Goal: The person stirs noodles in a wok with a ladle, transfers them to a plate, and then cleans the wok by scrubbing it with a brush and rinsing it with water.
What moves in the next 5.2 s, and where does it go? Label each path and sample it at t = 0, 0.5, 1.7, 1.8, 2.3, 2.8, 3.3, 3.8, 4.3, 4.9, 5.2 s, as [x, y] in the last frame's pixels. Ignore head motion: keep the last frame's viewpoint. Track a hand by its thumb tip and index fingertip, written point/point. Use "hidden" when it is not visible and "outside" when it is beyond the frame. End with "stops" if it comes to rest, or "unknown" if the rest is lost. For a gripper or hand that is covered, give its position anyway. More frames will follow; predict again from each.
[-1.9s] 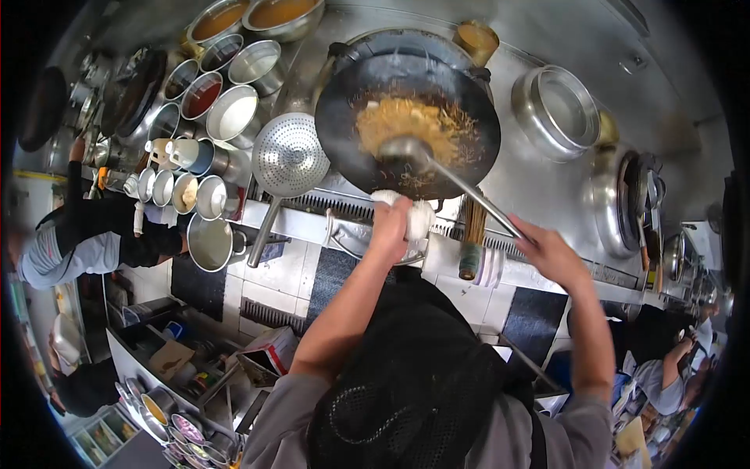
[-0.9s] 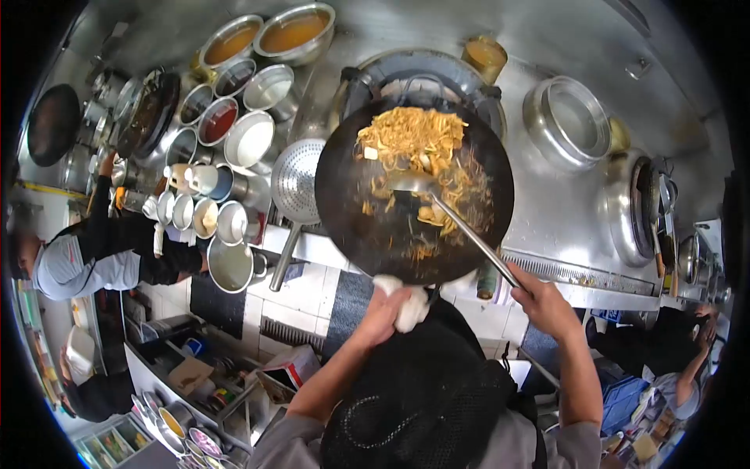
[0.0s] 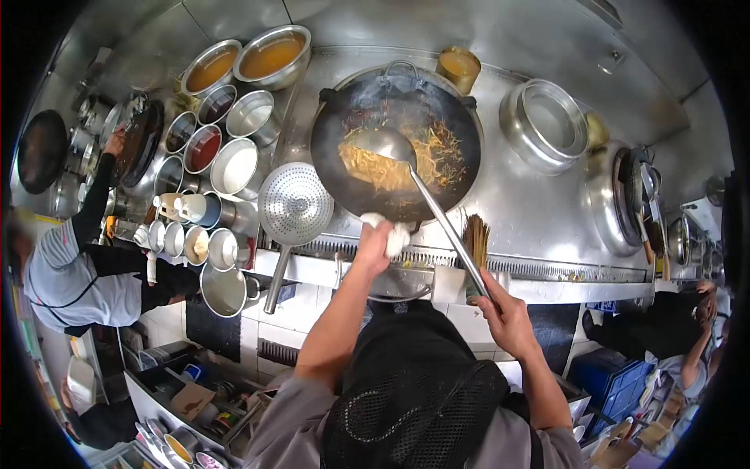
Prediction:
long metal ladle: [434, 205] [458, 172] [472, 172] [446, 179] [414, 163] [481, 181] [520, 222] [515, 230] [516, 210] hidden hidden
white cloth: [390, 233] [383, 227] [384, 227] [383, 227] [388, 227] [329, 272] [316, 285] [313, 277] [308, 288] [310, 300] [310, 300]
left hand: [390, 217]/[389, 214] [387, 216]/[390, 214] [387, 214]/[385, 208] [385, 211]/[384, 209] [387, 208]/[377, 208] [327, 254]/[326, 248] [325, 284]/[317, 265] [317, 277]/[300, 262] [310, 291]/[287, 286] [324, 432]/[317, 440] outside
right hand: [482, 300]/[485, 271] [471, 218]/[477, 198] [474, 231]/[483, 213] [459, 231]/[470, 211] [452, 206]/[453, 184] [506, 241]/[510, 218] [512, 270]/[525, 253] [527, 273]/[533, 261] [522, 228]/[524, 215] [245, 368]/[223, 358] [247, 400]/[236, 395]

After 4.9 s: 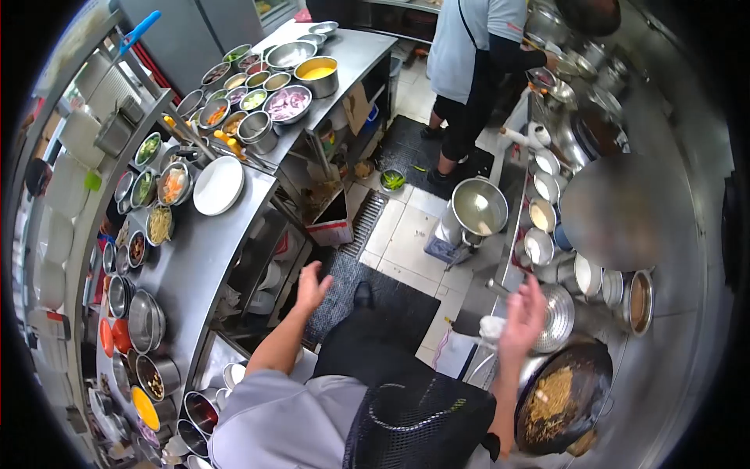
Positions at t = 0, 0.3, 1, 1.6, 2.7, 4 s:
steel bowl of pale yellow strips: [363, 169] [363, 169] [363, 169] [365, 172] [392, 182] [363, 51]
steel bowl of green peppers: [393, 181] [393, 181] [393, 181] [393, 181] [390, 180] [358, 52]
left hand: [330, 274]/[318, 259] [251, 225]/[241, 224] [207, 242]/[205, 249] [202, 236]/[201, 249] [192, 252]/[192, 262] [311, 325]/[303, 333]
right hand: [517, 297]/[531, 279] [415, 223]/[418, 208] [372, 192]/[369, 192] [366, 176]/[367, 180] [395, 189]/[398, 188] [368, 58]/[368, 59]

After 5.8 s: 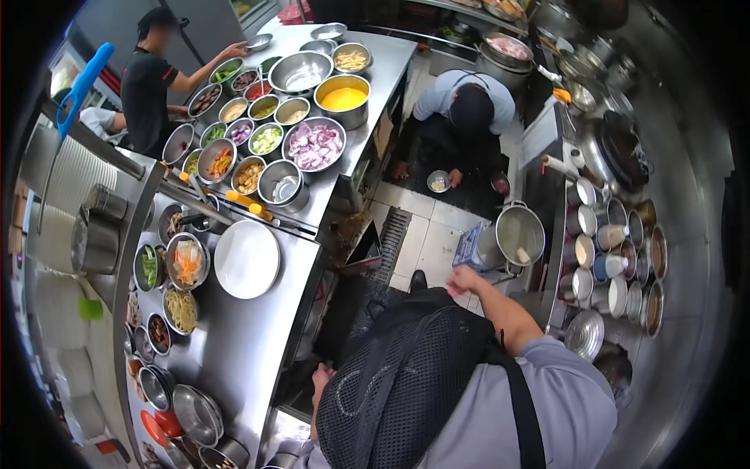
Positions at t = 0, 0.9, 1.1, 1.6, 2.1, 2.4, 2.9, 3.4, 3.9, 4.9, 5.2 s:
black wok: [613, 373] [613, 373] [613, 373] [613, 373] [613, 373] [613, 373] [613, 373] [613, 373] [613, 373] [599, 396] [599, 395]
long metal ladle: hidden hidden hidden hidden hidden hidden outside [519, 467] outside [587, 439] [575, 431]
white cloth: hidden [548, 356] [548, 356] [548, 356] [548, 356] [548, 356] [548, 356] [548, 356] [550, 352] [568, 406] [566, 405]
left hand: [321, 358]/[329, 363] [365, 368]/[361, 377] [366, 345]/[365, 352] [360, 364]/[359, 375] [354, 331]/[350, 338] [374, 298]/[375, 300] [399, 331]/[396, 325] [485, 345]/[484, 336] [545, 359]/[551, 339] [577, 404]/[574, 401] [573, 406]/[573, 400]
right hand: [447, 274]/[447, 281] [484, 354]/[484, 356] [475, 372]/[474, 373] [480, 348]/[479, 348] [455, 350]/[456, 348] [462, 364]/[461, 363] [519, 457]/[522, 455] [489, 462]/[496, 466] outside [565, 449]/[568, 451] [546, 458]/[559, 451]

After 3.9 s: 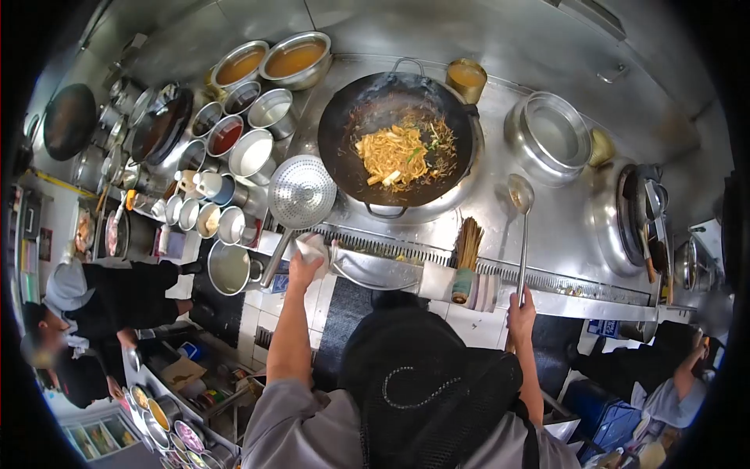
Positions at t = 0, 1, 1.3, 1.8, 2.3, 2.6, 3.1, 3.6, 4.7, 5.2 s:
black wok: [396, 140] [392, 140] [393, 139] [393, 142] [396, 141] [393, 140] [389, 177] [398, 169] [392, 171] [395, 146]
long metal ladle: [523, 249] [441, 169] [426, 191] [466, 191] [414, 158] [435, 181] [437, 235] [441, 239] [424, 203] [434, 196]
white cloth: [313, 252] [384, 213] [384, 215] [387, 217] [388, 217] [385, 214] [390, 252] [407, 253] [391, 255] [392, 221]
stir-fried noodles: [395, 155] [395, 155] [393, 167] [385, 157] [390, 147] [384, 161] [397, 184] [399, 171] [400, 167] [383, 162]
left hand: [322, 258]/[302, 247] [380, 199]/[382, 198] [386, 203]/[383, 198] [388, 205]/[385, 198] [389, 205]/[387, 200] [384, 196]/[384, 193] [387, 234]/[389, 222] [399, 250]/[400, 249] [390, 242]/[392, 238] [391, 207]/[392, 205]
right hand: [514, 293]/[525, 283] [455, 206]/[466, 190] [469, 233]/[463, 209] [524, 240]/[511, 210] [433, 198]/[442, 184] [481, 234]/[476, 210] [522, 285]/[510, 258] [516, 287]/[504, 260] [488, 246]/[479, 220] [474, 274]/[479, 243]

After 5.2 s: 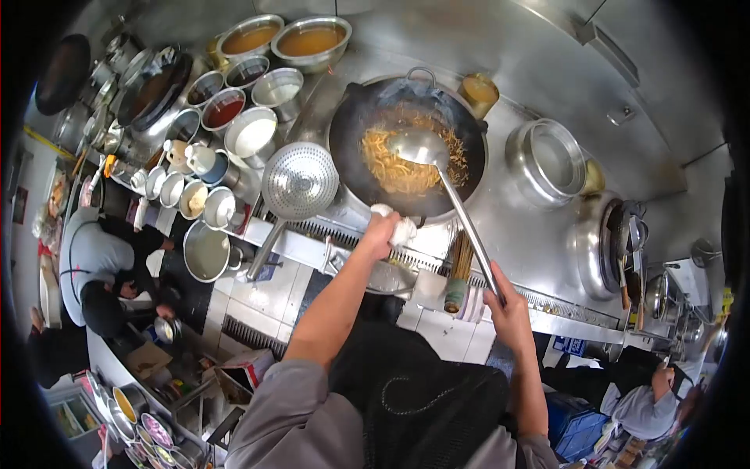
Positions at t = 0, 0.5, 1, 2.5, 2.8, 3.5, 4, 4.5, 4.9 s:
black wok: [407, 148] [409, 162] [396, 206] [415, 186] [415, 172] [412, 169] [410, 146] stops
long metal ladle: [461, 211] [432, 212] [462, 239] [471, 259] [459, 206] [450, 206] [481, 182] [497, 191] [468, 186]
white cloth: [397, 225] [390, 246] [381, 303] [400, 279] [404, 266] [397, 267] [392, 226] stops
stir-fried noodles: [402, 164] [410, 180] [391, 175] [416, 168] [416, 147] [414, 145] [403, 149] stops
left hand: [399, 211]/[398, 209] [391, 234]/[391, 231] [392, 283]/[386, 250] [407, 259]/[411, 249] [406, 253]/[405, 245] [396, 251]/[395, 244] [395, 215]/[396, 208] [395, 214]/[391, 205] [397, 207]/[396, 205]
right hand: [486, 290]/[493, 261] [472, 271]/[468, 243] [504, 278]/[499, 253] [534, 309]/[524, 288] [489, 262]/[489, 239] [486, 258]/[486, 233] [493, 225]/[499, 209] [548, 238]/[542, 211] [493, 245]/[496, 220]

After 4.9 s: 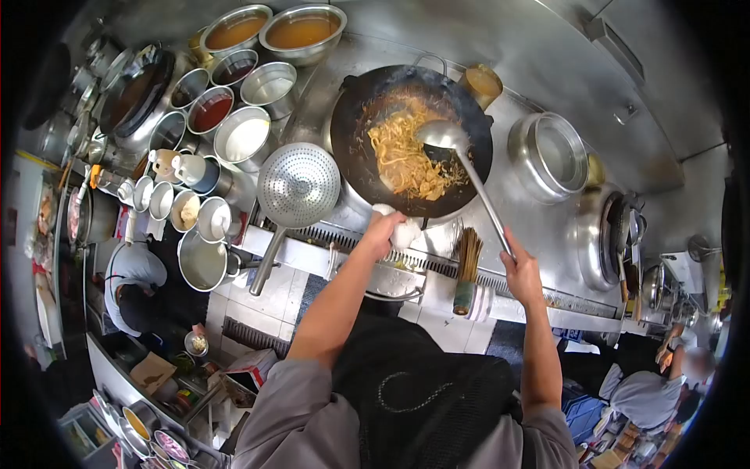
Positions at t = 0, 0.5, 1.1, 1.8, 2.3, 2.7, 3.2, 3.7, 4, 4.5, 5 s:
black wok: [411, 142] [417, 183] [402, 211] [396, 208] [405, 188] [416, 183] [413, 205] [408, 185] [409, 167] [424, 181] [428, 180]
long metal ladle: [479, 190] [474, 260] [459, 293] [460, 299] [448, 272] [467, 242] [469, 288] [479, 234] [493, 258] [467, 261] [484, 257]
white cloth: [400, 227] [408, 256] [386, 299] [374, 301] [384, 282] [396, 257] [386, 297] [379, 289] [382, 269] stops
stir-fried noodles: [407, 155] [421, 188] [404, 203] [398, 194] [412, 176] [413, 179] [417, 193] [406, 160] [402, 154] [431, 212] [455, 190]
left hand: [403, 210]/[402, 207] [408, 241]/[414, 239] [394, 268]/[399, 262] [384, 269]/[388, 263] [390, 271]/[391, 263] [399, 240]/[403, 242] [395, 273]/[399, 265] [386, 276]/[386, 267] [381, 258]/[374, 238] [388, 262]/[391, 250] [390, 259]/[396, 251]
right hand: [504, 251]/[508, 226] [534, 315]/[528, 288] [526, 348]/[521, 324] [521, 357]/[516, 331] [489, 331]/[488, 303] [502, 290]/[500, 262] [526, 347]/[520, 320] [486, 310]/[490, 284] [502, 289]/[502, 271] [488, 272]/[483, 277] [493, 307]/[485, 284]

